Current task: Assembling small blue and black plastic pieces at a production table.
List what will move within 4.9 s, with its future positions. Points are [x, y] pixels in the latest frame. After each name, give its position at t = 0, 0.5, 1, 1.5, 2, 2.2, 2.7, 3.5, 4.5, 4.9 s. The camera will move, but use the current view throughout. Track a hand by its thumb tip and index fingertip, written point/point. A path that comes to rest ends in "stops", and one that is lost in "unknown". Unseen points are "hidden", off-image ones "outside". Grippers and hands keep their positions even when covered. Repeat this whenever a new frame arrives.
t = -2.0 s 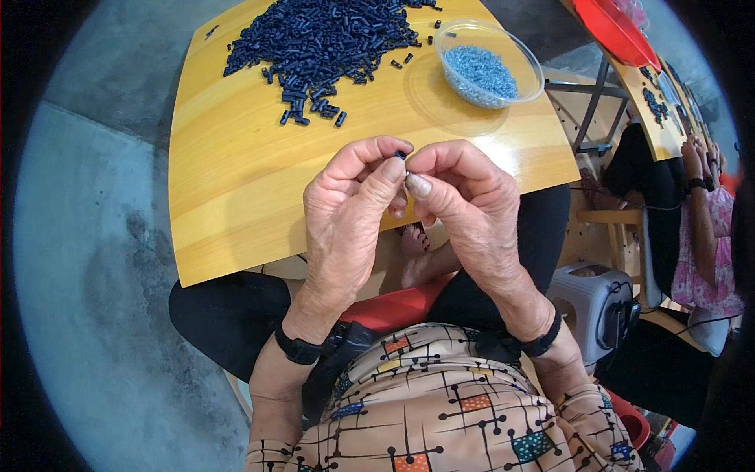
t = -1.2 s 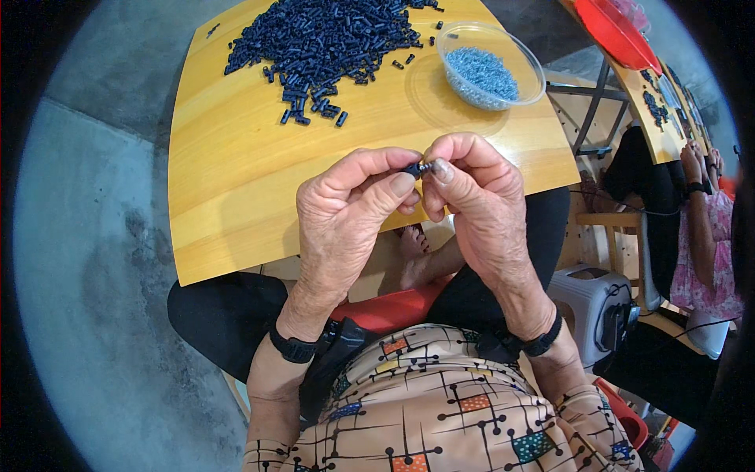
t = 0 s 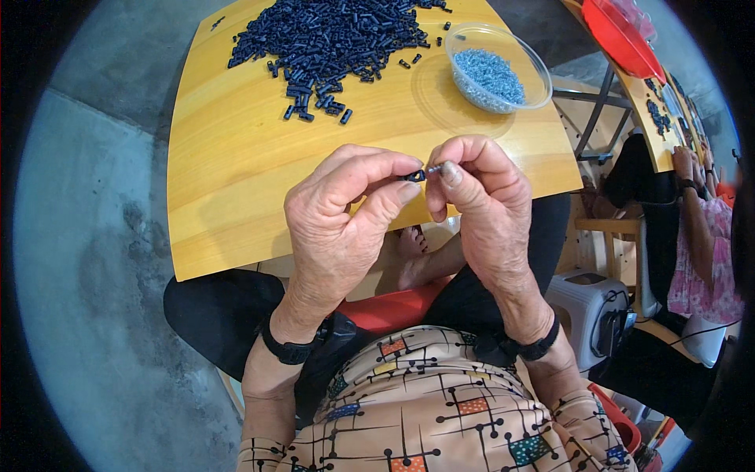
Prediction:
black plastic socket sleeve: [414, 176] [408, 171] [400, 163] [404, 167] [407, 171] [399, 173] [400, 169] [406, 173] [399, 174] [358, 158]
small translucent blue piece: [434, 169] [441, 160] [428, 160] hidden hidden hidden [409, 165] [411, 173] hidden hidden
left hand: [408, 185]/[407, 165] [404, 180]/[403, 163] [395, 172]/[394, 157] [396, 174]/[395, 159] [399, 178]/[399, 164] [395, 179]/[396, 165] [392, 177]/[391, 160] [396, 179]/[395, 166] [392, 181]/[392, 169] [358, 163]/[353, 144]
right hand: [442, 167]/[434, 162] [457, 151]/[443, 153] [435, 150]/[427, 153] [419, 149]/[417, 155] [412, 151]/[413, 152] [405, 154]/[406, 155] [421, 153]/[406, 156] [415, 165]/[407, 161] [404, 170]/[400, 167] [374, 151]/[368, 146]

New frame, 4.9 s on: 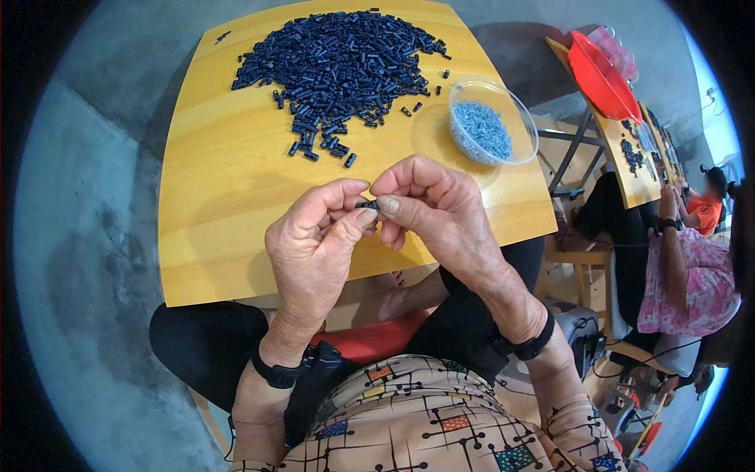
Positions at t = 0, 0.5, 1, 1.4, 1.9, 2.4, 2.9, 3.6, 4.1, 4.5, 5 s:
black plastic socket sleeve: [367, 205] [344, 200] [335, 198] [343, 203] [351, 208] [343, 204] [346, 204] [353, 204] [357, 207] [355, 214] [343, 213]
small black plastic plug: [416, 107] [407, 127] [395, 152] [382, 179] [375, 199] [410, 178] [402, 124] [363, 203] [368, 204] [367, 209] [357, 211]
left hand: [366, 209]/[363, 192] [340, 206]/[341, 194] [330, 203]/[335, 191] [341, 211]/[341, 196] [349, 217]/[346, 204] [342, 210]/[343, 198] [342, 210]/[344, 199] [349, 212]/[349, 199] [351, 214]/[350, 202] [349, 215]/[348, 205] [341, 220]/[337, 206]
right hand: [384, 201]/[378, 195] [416, 120]/[411, 108] [419, 116]/[416, 106] [395, 170]/[376, 163] [387, 188]/[371, 178] [419, 171]/[417, 162] [404, 118]/[395, 122] [377, 202]/[368, 192] [379, 203]/[375, 196] [380, 202]/[374, 204] [369, 204]/[363, 206]

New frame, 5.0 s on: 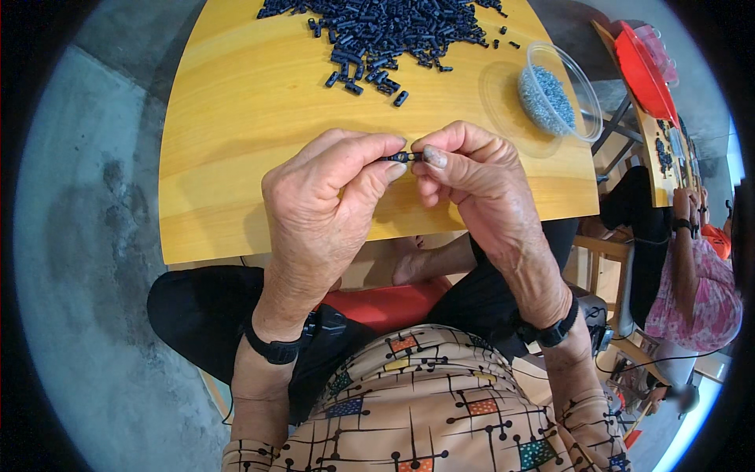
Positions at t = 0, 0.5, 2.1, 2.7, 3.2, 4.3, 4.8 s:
black plastic socket sleeve: [398, 157] [401, 167] [411, 183] [415, 186] hidden hidden hidden
small black plastic plug: [418, 156] [413, 164] [423, 182] [428, 186] hidden hidden hidden
left hand: [393, 165]/[391, 147] [390, 174]/[390, 158] [405, 189]/[405, 172] [416, 191]/[419, 166] [412, 196]/[428, 176] [425, 206]/[446, 172] [431, 203]/[443, 188]
right hand: [430, 150]/[420, 152] [420, 163]/[416, 158] [431, 178]/[416, 168] [434, 186]/[404, 181] [435, 189]/[413, 190] [435, 202]/[414, 212] [439, 207]/[408, 216]

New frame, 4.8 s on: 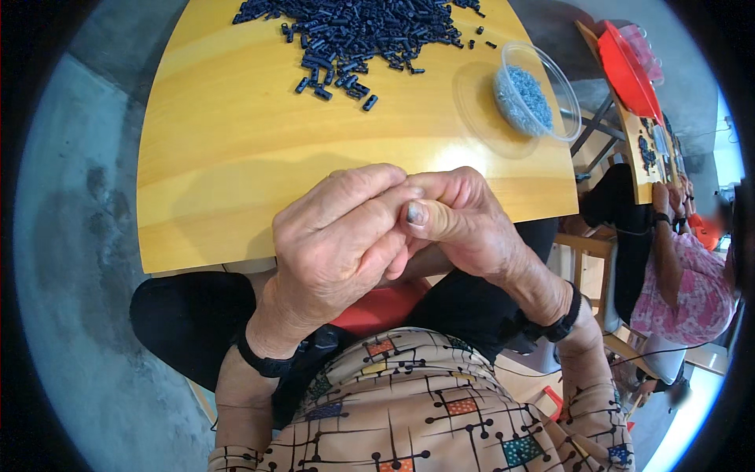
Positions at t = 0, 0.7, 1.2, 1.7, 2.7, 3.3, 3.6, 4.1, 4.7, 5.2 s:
black plastic socket sleeve: [369, 103] [369, 103] [369, 103] [369, 103] [369, 103] [368, 108] [365, 120] [371, 118] [368, 124] hidden
small translucent blue piece: hidden hidden hidden hidden hidden hidden hidden hidden [526, 80] [543, 77]
left hand: [397, 208]/[409, 192] [397, 209]/[408, 193] [420, 219]/[428, 202] [423, 226]/[432, 210] [381, 166]/[385, 134] [369, 115]/[366, 101] [361, 125]/[362, 116] [366, 119]/[377, 112] [363, 127]/[375, 113] [371, 129]/[377, 122]
right hand: [404, 212]/[375, 221] [403, 207]/[378, 223] [426, 220]/[396, 228] [443, 228]/[415, 235] [618, 191]/[597, 174] [585, 96]/[581, 93] [577, 98]/[570, 81] [520, 102]/[518, 85] [535, 85]/[525, 71] [551, 75]/[538, 68]

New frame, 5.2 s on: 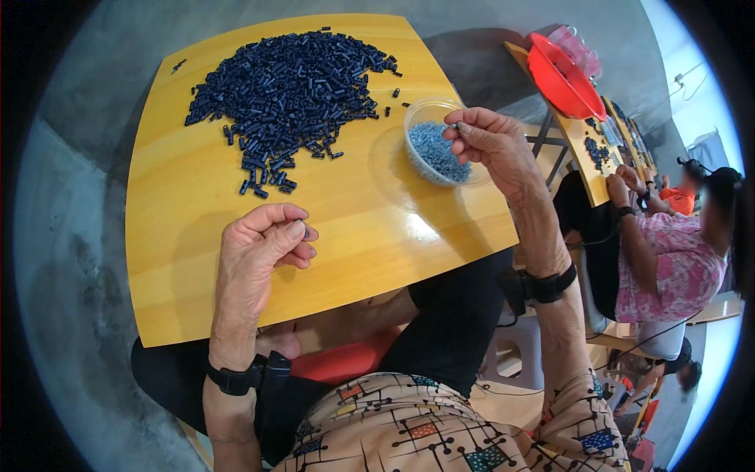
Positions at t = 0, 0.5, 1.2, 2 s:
small translucent blue piece: [454, 126] [456, 124] [350, 248] [342, 244]
left hand: [297, 223]/[303, 214] [307, 231]/[310, 225] [332, 253]/[331, 245] [328, 249]/[322, 245]
right hand: [461, 122]/[449, 118] [465, 118]/[453, 125] [361, 227]/[349, 243] [346, 249]/[334, 244]

